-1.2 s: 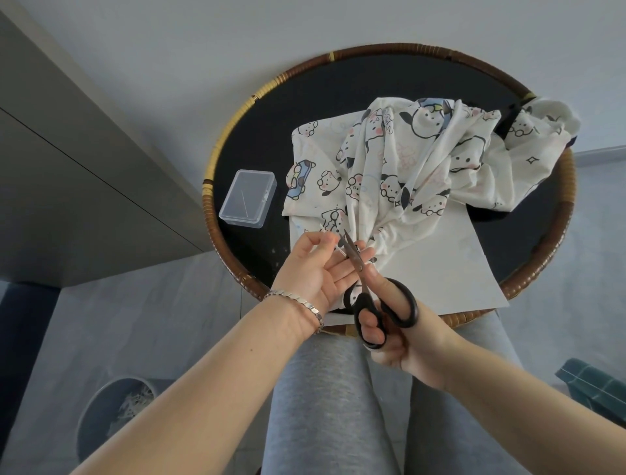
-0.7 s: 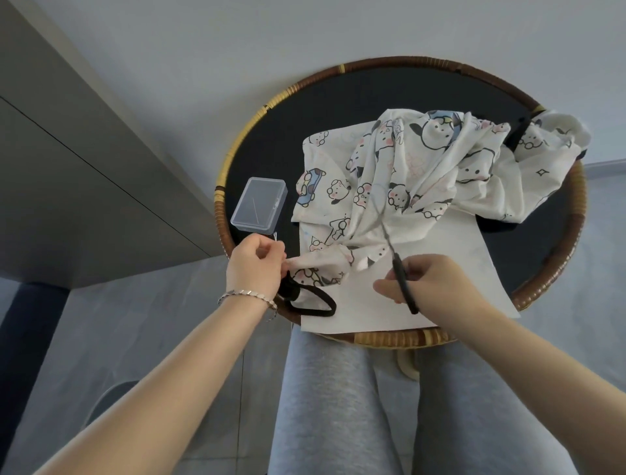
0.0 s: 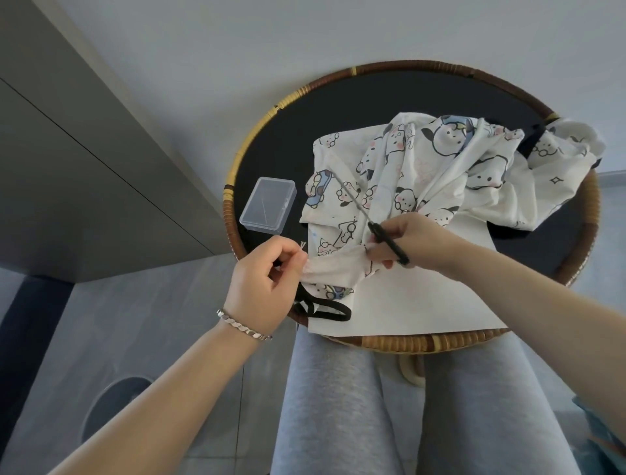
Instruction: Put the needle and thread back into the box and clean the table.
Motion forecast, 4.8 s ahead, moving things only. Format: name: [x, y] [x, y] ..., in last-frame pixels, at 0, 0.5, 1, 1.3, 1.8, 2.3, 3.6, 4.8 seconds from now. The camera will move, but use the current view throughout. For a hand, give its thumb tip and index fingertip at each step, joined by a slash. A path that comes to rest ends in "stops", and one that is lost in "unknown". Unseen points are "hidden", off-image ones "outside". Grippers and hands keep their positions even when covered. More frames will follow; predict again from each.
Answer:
black-handled scissors: [373, 224] [410, 234] [413, 241] [408, 244] [396, 242] [409, 220] [414, 236] [409, 261]
left hand: [304, 249]/[306, 258] [352, 254]/[347, 256] [368, 259]/[383, 257] [359, 261]/[358, 259] [359, 271]/[369, 274] [325, 262]/[338, 260] [331, 233]/[348, 227] [346, 245]/[349, 257]
right hand: [362, 253]/[367, 258] [379, 271]/[393, 270] [387, 282]/[396, 283] [381, 275]/[374, 267] [375, 283]/[394, 294] [390, 260]/[397, 264] [390, 278]/[395, 273] [388, 271]/[405, 309]

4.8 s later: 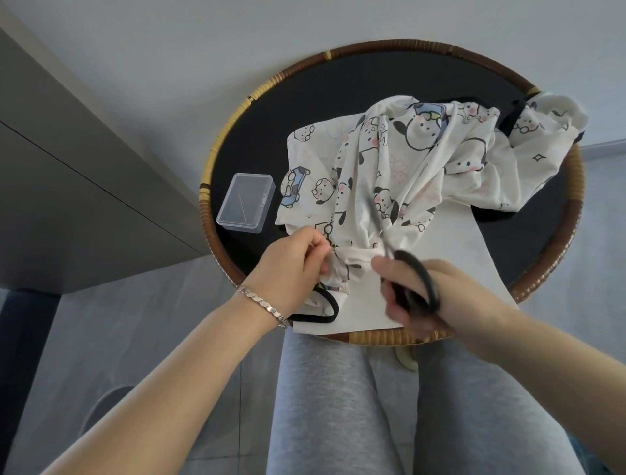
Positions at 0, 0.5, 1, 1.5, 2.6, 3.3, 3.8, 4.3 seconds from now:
black-handled scissors: [389, 255] [365, 286] [352, 283] [346, 282] [327, 270] [316, 160] [253, 145] [233, 177]
left hand: [326, 240]/[330, 253] [314, 231]/[316, 242] [314, 226]/[307, 232] [305, 221]/[298, 227] [297, 221]/[300, 234] [277, 190]/[284, 197] [221, 188]/[231, 194] [98, 361]/[113, 360]
right hand: [367, 266]/[388, 305] [358, 285]/[390, 337] [342, 287]/[372, 333] [339, 280]/[365, 329] [313, 283]/[338, 320] [308, 178]/[344, 200] [273, 168]/[274, 176] [152, 316]/[167, 319]

